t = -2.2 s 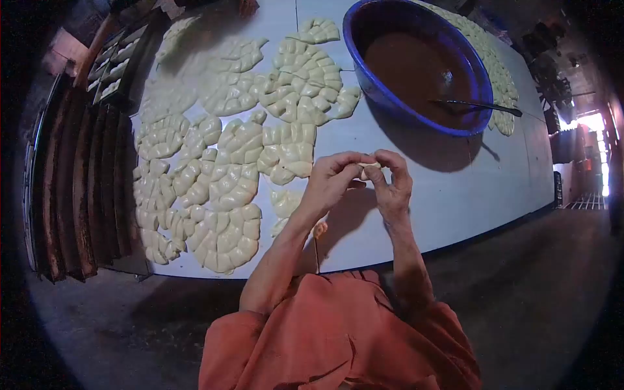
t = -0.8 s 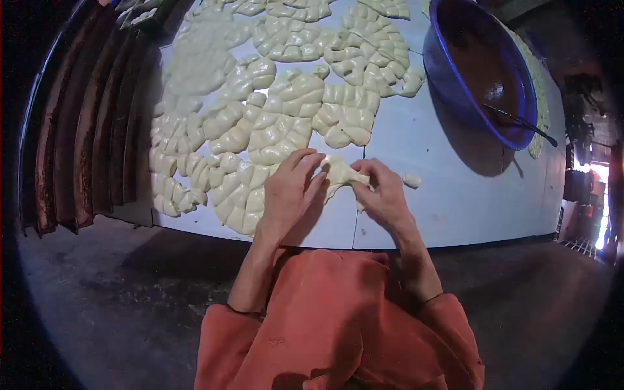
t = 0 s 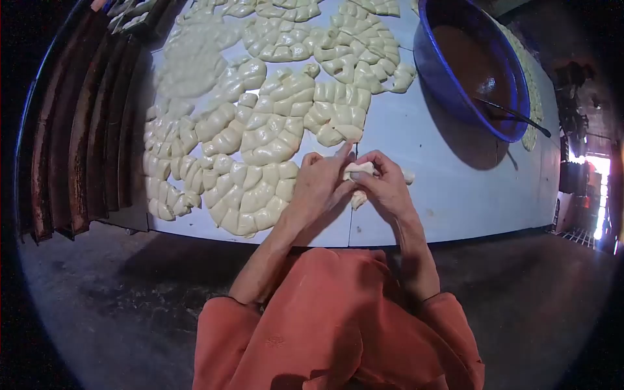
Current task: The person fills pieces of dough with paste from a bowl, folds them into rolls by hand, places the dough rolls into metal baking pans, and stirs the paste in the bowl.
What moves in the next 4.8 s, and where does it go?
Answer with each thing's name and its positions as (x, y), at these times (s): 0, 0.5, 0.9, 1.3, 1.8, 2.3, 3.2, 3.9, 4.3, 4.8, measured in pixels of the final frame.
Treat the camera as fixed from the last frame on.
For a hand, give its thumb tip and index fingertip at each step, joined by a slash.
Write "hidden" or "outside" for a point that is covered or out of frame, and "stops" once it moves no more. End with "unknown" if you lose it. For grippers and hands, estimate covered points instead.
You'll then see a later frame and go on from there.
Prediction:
pale dough piece for a roll: (359, 171) (370, 173) (365, 171) (369, 180) (383, 166) (429, 170) (466, 90) (454, 123) (429, 121) (439, 135)
left hand: (354, 180)/(351, 137) (355, 178)/(355, 170) (355, 177)/(354, 155) (350, 179)/(354, 166) (382, 185)/(368, 145) (436, 176)/(413, 115) (428, 164)/(420, 150) (433, 111)/(438, 115) (430, 118)/(420, 106) (436, 127)/(435, 123)
right hand: (356, 171)/(356, 163) (365, 175)/(366, 169) (361, 174)/(359, 166) (364, 186)/(362, 177) (391, 164)/(385, 148) (421, 170)/(427, 151) (462, 92)/(460, 92) (467, 122)/(464, 116) (433, 129)/(435, 117) (439, 135)/(449, 126)

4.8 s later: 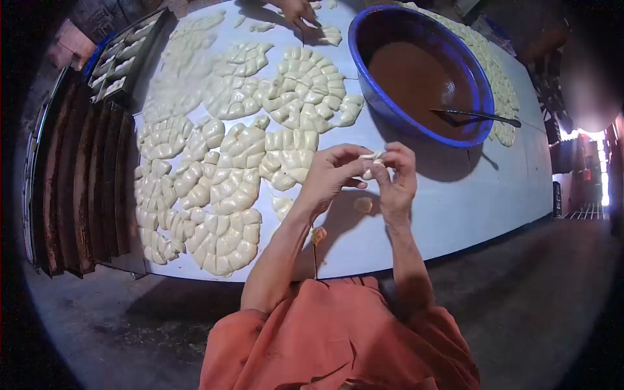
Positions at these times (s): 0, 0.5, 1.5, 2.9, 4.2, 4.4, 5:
pale dough piece for a roll: (371, 164) (371, 180) (366, 197) stops
pale dough piece for a roll: (283, 207) (283, 207) (294, 212) (334, 187) (411, 116) (419, 108) (396, 162)
left hand: (366, 158)/(370, 152) (369, 167)/(371, 172) (282, 221)/(273, 189) (315, 230)/(296, 180) (377, 179)/(375, 166) (380, 177)/(378, 167) (380, 155)/(381, 153)
right hand: (374, 163)/(383, 152) (375, 178)/(383, 166) (301, 212)/(301, 205) (343, 190)/(340, 172) (413, 114)/(412, 115) (418, 106)/(420, 111) (400, 168)/(405, 152)

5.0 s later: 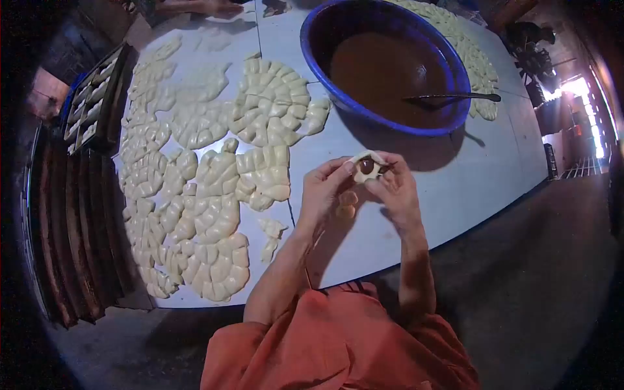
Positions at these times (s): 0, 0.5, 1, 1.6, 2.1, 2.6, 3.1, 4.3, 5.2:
pale dough piece for a roll: (367, 167) (349, 189) (348, 193) (352, 204) (361, 214) (360, 217) stops
pale dough piece for a roll: (271, 237) (271, 237) (271, 237) (271, 237) (271, 237) (271, 237) (255, 239) (273, 238) (298, 221)
left hand: (350, 161)/(352, 157) (346, 165)/(348, 164) (344, 186)/(357, 181) (357, 193)/(358, 194) (342, 212)/(358, 182) (348, 227)/(349, 200) (259, 247)/(243, 217) (269, 240)/(267, 236) (296, 233)/(292, 213)
right hand: (372, 172)/(375, 153) (347, 188)/(347, 176) (348, 196)/(360, 187) (369, 201)/(371, 190) (373, 210)/(371, 204) (370, 214)/(369, 202) (265, 240)/(259, 223) (273, 239)/(273, 234) (307, 210)/(307, 199)

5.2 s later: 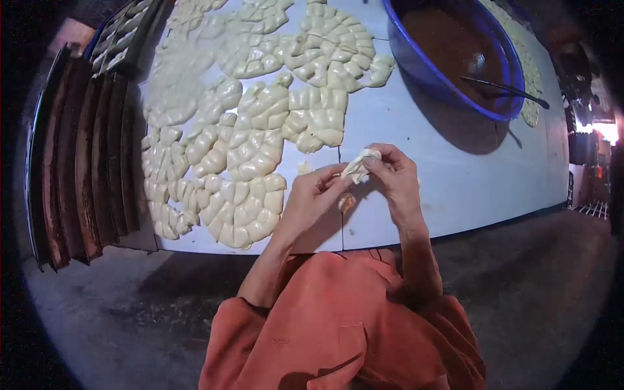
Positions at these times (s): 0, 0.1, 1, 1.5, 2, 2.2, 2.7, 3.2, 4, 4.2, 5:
pale dough piece for a roll: (411, 183) (411, 183) (411, 183) (411, 183) (411, 183) (411, 183) (411, 183) (411, 183) (412, 186) (406, 194) (405, 195)
pale dough piece for a roll: (360, 167) (378, 157) (445, 76) (475, 80) (421, 121) (411, 119) (419, 132) (412, 153) (414, 177) (407, 185) (406, 181)
small dough scrap: (304, 169) (304, 169) (304, 169) (304, 169) (304, 169) (304, 169) (304, 169) (304, 169) (304, 169) (304, 169) (339, 179)
left hand: (349, 181)/(346, 161) (365, 176)/(336, 132) (408, 149)/(403, 129) (446, 108)/(443, 105) (407, 110)/(408, 108) (412, 117)/(407, 109) (425, 131)/(422, 126) (420, 150)/(420, 142) (397, 184)/(411, 160) (390, 191)/(406, 160) (328, 185)/(325, 174)
right hand: (367, 159)/(367, 147) (377, 155)/(378, 141) (444, 72)/(445, 72) (484, 58)/(479, 60) (419, 133)/(432, 104) (414, 129)/(415, 116) (416, 148)/(424, 130) (418, 145)/(425, 140) (414, 188)/(414, 168) (407, 199)/(407, 176) (340, 175)/(334, 166)

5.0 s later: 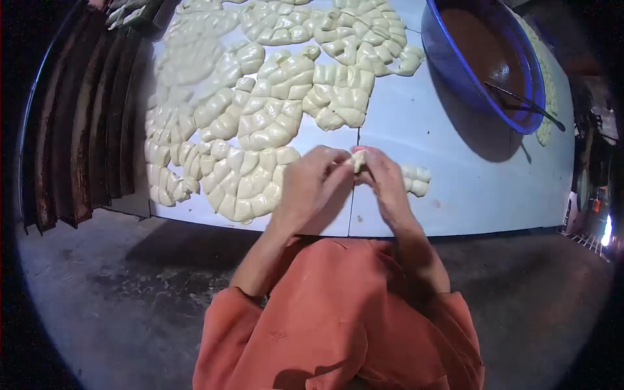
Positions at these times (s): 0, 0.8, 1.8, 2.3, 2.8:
torn pale dough piece: (287, 156) (287, 156) (284, 165) (295, 159) (327, 165)
left hand: (347, 165)/(345, 153) (330, 181)/(333, 160) (258, 164)/(257, 152) (271, 172)/(270, 145) (282, 165)/(280, 155)
right hand: (360, 157)/(354, 147) (355, 163)/(355, 154) (290, 163)/(295, 156) (282, 161)/(286, 150) (320, 164)/(316, 149)

